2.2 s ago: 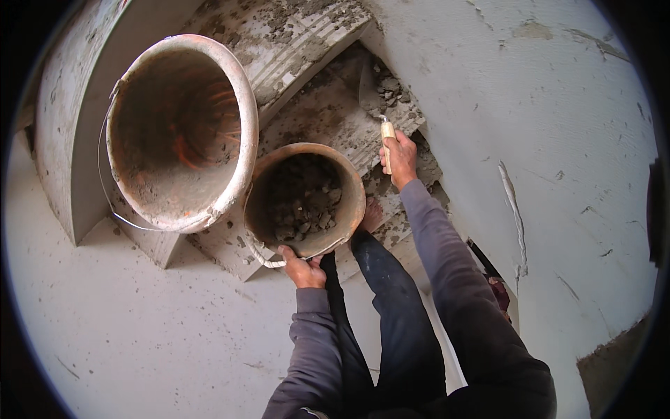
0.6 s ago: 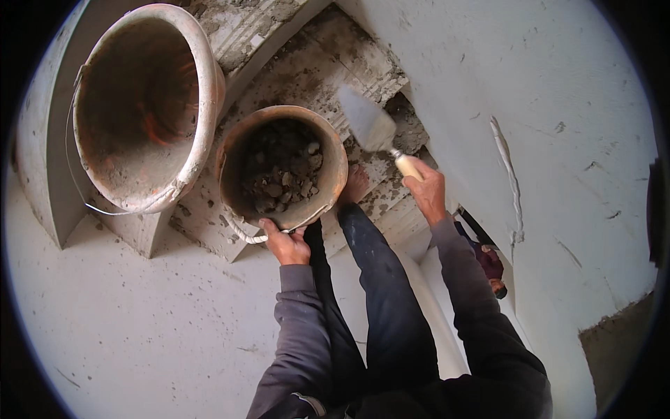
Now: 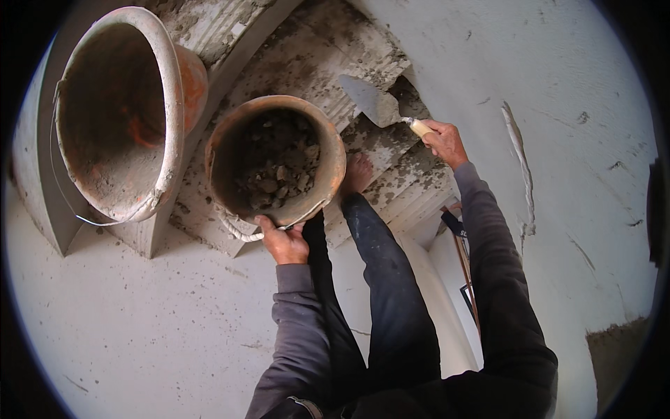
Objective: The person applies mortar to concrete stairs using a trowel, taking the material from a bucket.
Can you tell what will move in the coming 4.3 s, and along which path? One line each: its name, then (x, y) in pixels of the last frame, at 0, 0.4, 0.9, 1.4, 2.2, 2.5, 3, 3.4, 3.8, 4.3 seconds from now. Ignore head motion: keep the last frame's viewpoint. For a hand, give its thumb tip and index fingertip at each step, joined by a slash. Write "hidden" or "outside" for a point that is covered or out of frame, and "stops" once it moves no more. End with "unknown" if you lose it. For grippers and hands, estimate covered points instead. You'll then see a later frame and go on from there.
steel trowel with pale wooden handle: (389, 112) (401, 101) (413, 83) (335, 158) (417, 206) (421, 269) (435, 265) (412, 203) (368, 171) (397, 146)
left hand: (257, 215)/(267, 204) (256, 215)/(266, 204) (260, 213)/(269, 202) (261, 211)/(271, 202) (249, 214)/(256, 218) (249, 205)/(255, 204) (249, 206)/(256, 204) (246, 210)/(253, 208) (289, 275)/(269, 262) (400, 272)/(401, 249)
right hand: (426, 136)/(418, 125) (434, 125)/(426, 115) (430, 122)/(436, 106) (414, 199)/(397, 171) (423, 250)/(422, 245) (418, 298)/(418, 300) (435, 289)/(432, 292) (421, 238)/(421, 232) (380, 193)/(386, 186) (408, 164)/(413, 159)

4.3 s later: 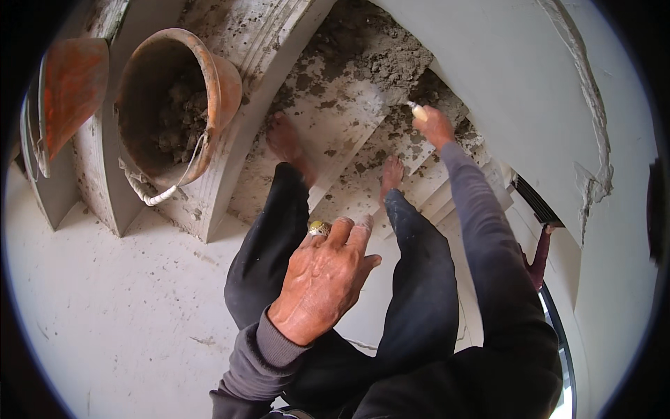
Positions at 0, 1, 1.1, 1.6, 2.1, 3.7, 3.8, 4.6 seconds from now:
steel trowel with pale wooden handle: (398, 101) (397, 70) (398, 68) (181, 82) (378, 105) (377, 68) (381, 67) (229, 51)
left hand: (368, 264)/(366, 222) (365, 217)/(353, 194) (374, 209)/(360, 188) (380, 182)/(367, 174) (345, 164)/(334, 156) (343, 186)/(328, 162) (345, 185)/(330, 161) (370, 165)/(353, 155)
right hand: (416, 122)/(423, 116) (429, 112)/(442, 104) (436, 117)/(448, 106) (278, 58)/(240, 43) (408, 139)/(417, 129) (395, 83)/(405, 75) (400, 85)/(410, 76) (368, 83)/(320, 31)

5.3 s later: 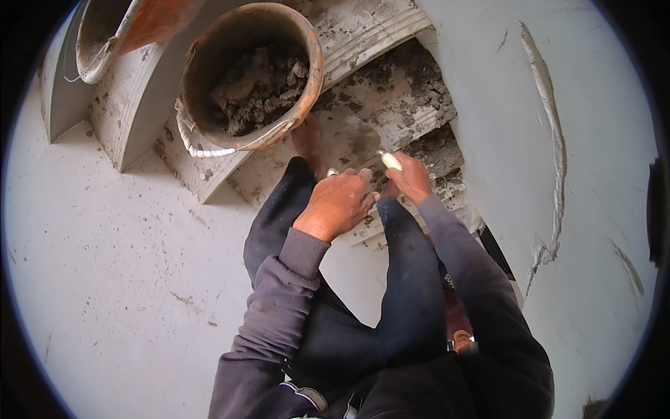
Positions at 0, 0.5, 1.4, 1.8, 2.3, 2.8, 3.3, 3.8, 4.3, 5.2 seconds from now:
steel trowel with pale wooden handle: (373, 146) (400, 102) (449, 158) (444, 150) (449, 150) (429, 116) (423, 95) (433, 115) (313, 65) (436, 93)
left hand: (374, 197)/(362, 183) (370, 200)/(360, 185) (379, 196)/(372, 180) (381, 194)/(374, 177) (381, 193)/(371, 174) (378, 196)/(370, 177) (379, 195)/(371, 175) (384, 189)/(373, 172) (389, 190)/(378, 179) (382, 184)/(368, 171)
right hand: (390, 170)/(393, 159) (411, 126)/(412, 123) (436, 186)/(441, 186) (433, 185)/(441, 180) (435, 183)/(444, 177) (427, 134)/(436, 133) (424, 123)/(428, 118) (442, 166)/(444, 150) (393, 135)/(374, 91) (437, 133)/(445, 107)

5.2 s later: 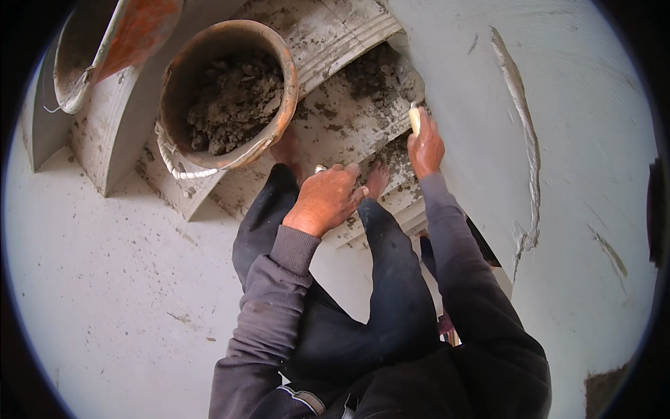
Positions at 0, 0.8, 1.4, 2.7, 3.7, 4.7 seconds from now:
steel trowel with pale wooden handle: (412, 94) (400, 110) (360, 134) (407, 95) (357, 86) (369, 104)
right hand: (415, 134)/(422, 108) (408, 158)/(408, 138) (371, 159)/(380, 153) (411, 128)/(420, 127) (397, 151)/(395, 120) (377, 118)/(367, 117)

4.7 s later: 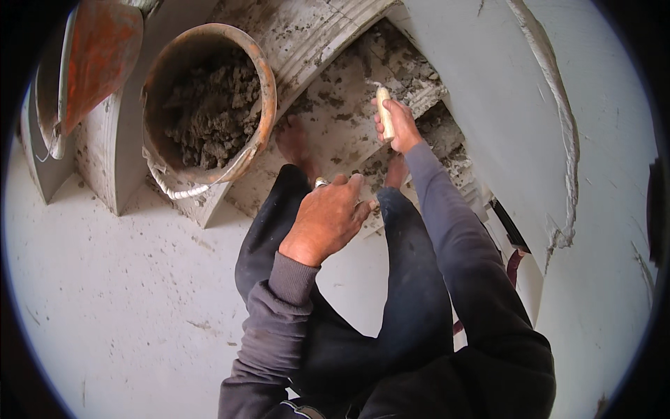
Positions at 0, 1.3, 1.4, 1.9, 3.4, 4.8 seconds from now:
steel trowel with pale wooden handle: (375, 88) (430, 88) (423, 83) (422, 82) (420, 95) (370, 97)
right hand: (385, 102)/(374, 102) (436, 113)/(444, 113) (429, 108)/(438, 107) (438, 124)/(444, 115) (427, 141)/(436, 131) (373, 126)/(368, 128)

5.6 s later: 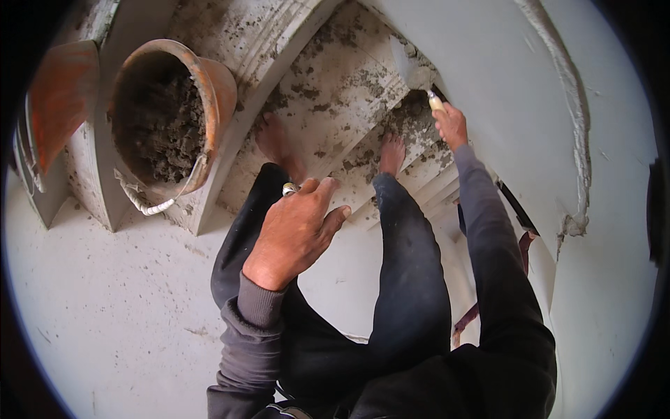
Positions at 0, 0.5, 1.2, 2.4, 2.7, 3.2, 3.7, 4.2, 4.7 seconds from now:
steel trowel with pale wooden handle: (422, 81) (327, 61) (333, 66) (116, 10) hidden hidden outside (164, 50) (115, 11)
left hand: (342, 211)/(334, 188) (352, 189)/(339, 171) (334, 162)/(318, 155) (324, 146)/(309, 129) (325, 144)/(311, 128) unknown
right hand: (435, 111)/(435, 114) (384, 153)/(380, 109) (377, 167)/(370, 119) outside unknown

